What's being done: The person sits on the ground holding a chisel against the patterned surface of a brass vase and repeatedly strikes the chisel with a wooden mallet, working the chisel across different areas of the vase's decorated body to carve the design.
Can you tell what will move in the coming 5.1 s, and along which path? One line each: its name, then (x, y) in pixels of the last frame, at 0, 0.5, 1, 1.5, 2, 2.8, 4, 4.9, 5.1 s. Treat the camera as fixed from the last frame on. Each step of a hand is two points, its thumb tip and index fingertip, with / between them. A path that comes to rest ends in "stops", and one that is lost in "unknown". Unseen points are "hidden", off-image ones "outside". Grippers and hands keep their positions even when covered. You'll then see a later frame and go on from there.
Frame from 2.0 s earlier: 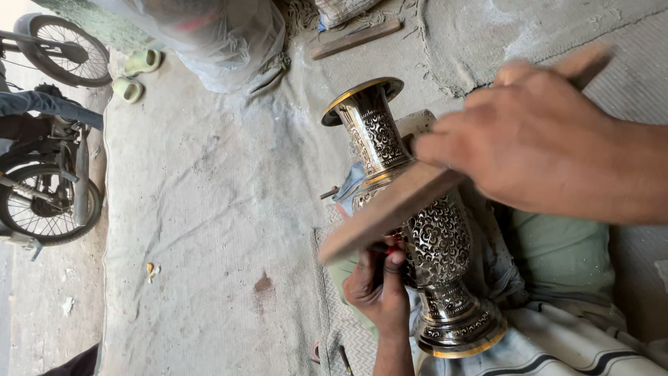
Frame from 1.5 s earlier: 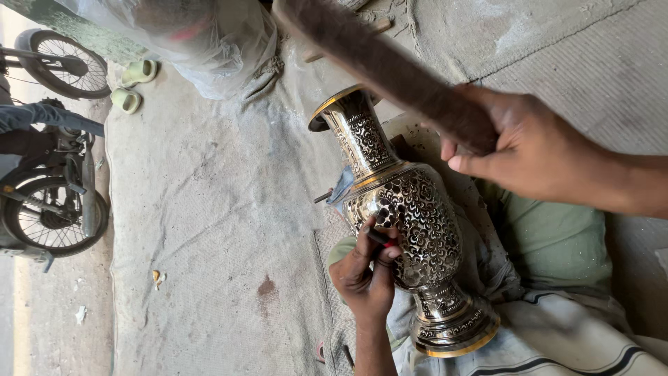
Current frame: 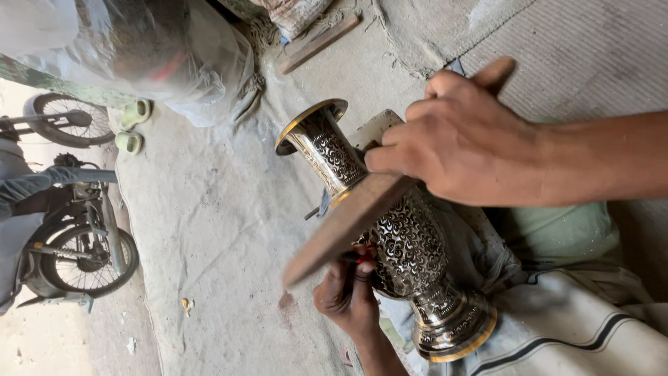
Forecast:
long wooden mallet stick: (391, 183) (376, 186) (327, 200) (313, 150) (324, 164) (354, 175) (317, 204) (345, 153) (345, 168)
small chisel with red band: (358, 257) (354, 257) (357, 256) (348, 252) (349, 249) (348, 249) (346, 250) (346, 236) (343, 237)
left hand: (365, 256)/(359, 249) (368, 259)/(356, 247) (372, 257)/(358, 246) (365, 252)/(339, 242) (363, 247)/(332, 234) (361, 247)/(329, 235) (361, 247)/(338, 235) (360, 237)/(330, 221) (356, 236)/(327, 221)
right hand: (404, 154)/(379, 161) (408, 158)/(364, 170) (415, 186)/(365, 177) (388, 161)/(348, 145) (374, 139)/(322, 146) (360, 155)/(348, 164) (398, 166)/(358, 167) (365, 126)/(354, 143) (384, 136)/(337, 161)

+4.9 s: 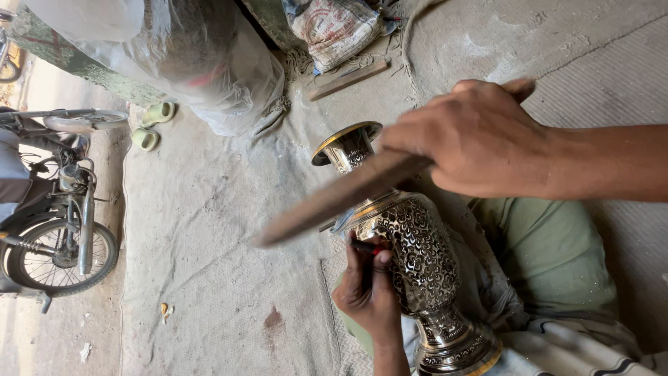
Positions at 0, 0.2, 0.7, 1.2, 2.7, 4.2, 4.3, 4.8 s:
long wooden mallet stick: (388, 169) (385, 182) (383, 177) (337, 177) (340, 187) (390, 109) (409, 174) (399, 173)
small chisel with red band: (369, 249) (368, 248) (363, 250) (362, 250) (363, 250) (374, 237) (375, 236) (366, 239)
right hand: (410, 148)/(397, 162) (426, 160)/(378, 175) (405, 157)/(389, 165) (410, 161)/(366, 156) (423, 174)/(383, 171) (431, 149)/(427, 137) (439, 149)/(412, 170) (421, 153)/(408, 160)

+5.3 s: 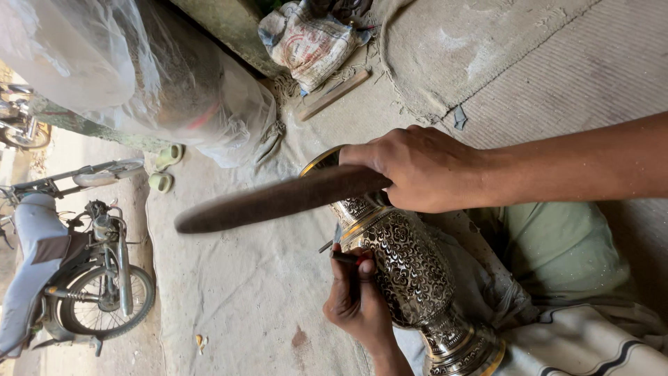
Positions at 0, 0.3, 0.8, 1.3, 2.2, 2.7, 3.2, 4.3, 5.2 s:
long wooden mallet stick: (318, 189) (369, 201) (361, 199) (404, 178) (417, 187) (366, 179) (327, 180) (320, 181) (397, 160)
small chisel with red band: (351, 259) (356, 257) (353, 258) (363, 244) (370, 244) (358, 246) (356, 247) (359, 248) (359, 240)
left hand: (364, 261)/(338, 246) (364, 260)/(340, 246) (365, 260)/(342, 244) (372, 255)/(350, 231) (377, 253)/(370, 232) (366, 253)/(347, 231) (365, 252)/(342, 234) (367, 252)/(351, 236) (366, 247)/(353, 224)
right hand: (390, 179)/(350, 169) (379, 169)/(377, 183) (379, 177)/(360, 186) (439, 157)/(422, 167) (457, 183)/(428, 175) (410, 157)/(374, 168) (386, 180)/(358, 164) (387, 178)/(364, 167) (419, 137)/(412, 148)

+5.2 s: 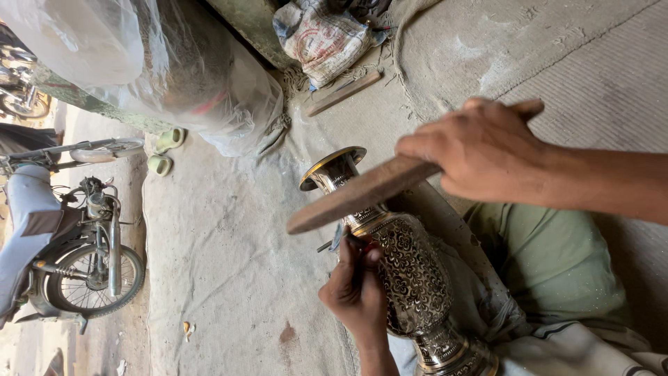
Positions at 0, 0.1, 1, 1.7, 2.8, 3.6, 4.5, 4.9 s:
long wooden mallet stick: (407, 170) (377, 157) (376, 190) (349, 191) (439, 186) (442, 199) (420, 159) (420, 164)
small chisel with red band: (361, 247) (360, 246) (358, 248) (358, 248) (304, 253) (302, 244) (374, 232) (366, 235)
left hand: (367, 254)/(357, 230) (367, 255)/(349, 232) (365, 254)/(348, 236) (365, 253)/(345, 235) (313, 259)/(298, 245) (314, 250)/(293, 234) (377, 253)/(370, 222) (372, 247)/(358, 220)
right hand: (432, 149)/(423, 159) (424, 151)/(383, 142) (400, 165)/(386, 175) (408, 175)/(378, 178) (470, 202)/(454, 179) (442, 256)/(449, 230) (444, 173)/(437, 169) (457, 159)/(433, 152)

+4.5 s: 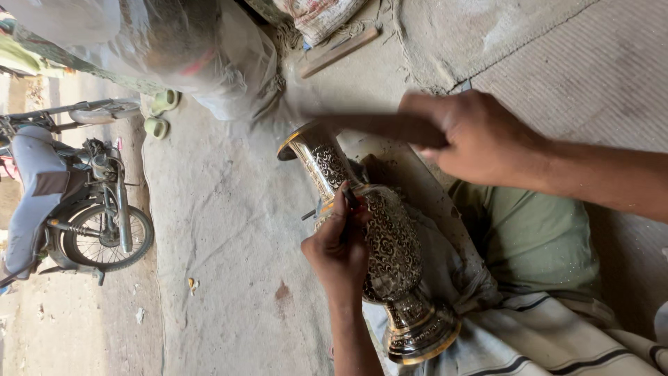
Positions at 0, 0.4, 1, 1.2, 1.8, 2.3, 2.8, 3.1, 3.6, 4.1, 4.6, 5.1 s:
long wooden mallet stick: (397, 127) (398, 132) (342, 118) (341, 124) (383, 140) (374, 131) (354, 129) (372, 165) (389, 163) (417, 178) (428, 181) (410, 136)
small chisel with red band: (352, 202) (343, 204) (340, 204) (340, 203) (341, 199) (342, 200) (339, 205) (342, 210) (342, 213) (346, 216) (361, 216) (337, 221)
left hand: (354, 222)/(347, 192) (349, 216)/(333, 190) (350, 215)/(327, 191) (351, 214)/(325, 191) (355, 210)/(328, 187) (353, 213)/(329, 186) (352, 214)/(329, 192) (345, 219)/(327, 196) (343, 221)/(325, 197) (346, 232)/(340, 199) (358, 232)/(361, 203) (339, 228)/(326, 204)
right hand: (421, 143)/(413, 138) (436, 127)/(411, 119) (406, 133)/(390, 130) (403, 135)/(385, 131) (416, 134)/(387, 121) (415, 139)/(388, 124) (412, 146)/(374, 129) (403, 146)/(376, 137) (425, 138)/(395, 134) (443, 187)/(421, 161) (453, 200)/(448, 181) (424, 164)/(413, 140)

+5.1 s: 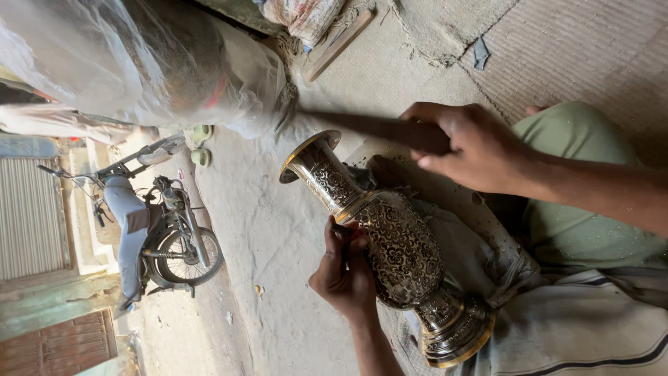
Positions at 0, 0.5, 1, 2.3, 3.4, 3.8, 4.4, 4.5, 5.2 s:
long wooden mallet stick: (402, 133) (351, 171) (367, 175) (427, 184) (450, 182) (422, 187) (414, 194) (411, 177) (431, 150)
small chisel with red band: (348, 232) (341, 234) (337, 235) (357, 231) (364, 231) (360, 236) (358, 239) (358, 232) (362, 229)
left hand: (352, 238)/(332, 218) (346, 240)/(327, 224) (345, 240)/(328, 224) (360, 241)/(350, 216) (373, 242)/(361, 213) (368, 240)/(355, 215) (365, 238)/(362, 225) (365, 239)/(359, 221) (368, 237)/(361, 212)
right hand: (424, 157)/(405, 136) (397, 151)/(372, 151) (390, 155)/(387, 163) (456, 197)/(435, 167) (483, 194)/(466, 174) (456, 183)/(437, 168) (446, 180)/(431, 170) (447, 184)/(429, 169) (452, 184)/(443, 169)

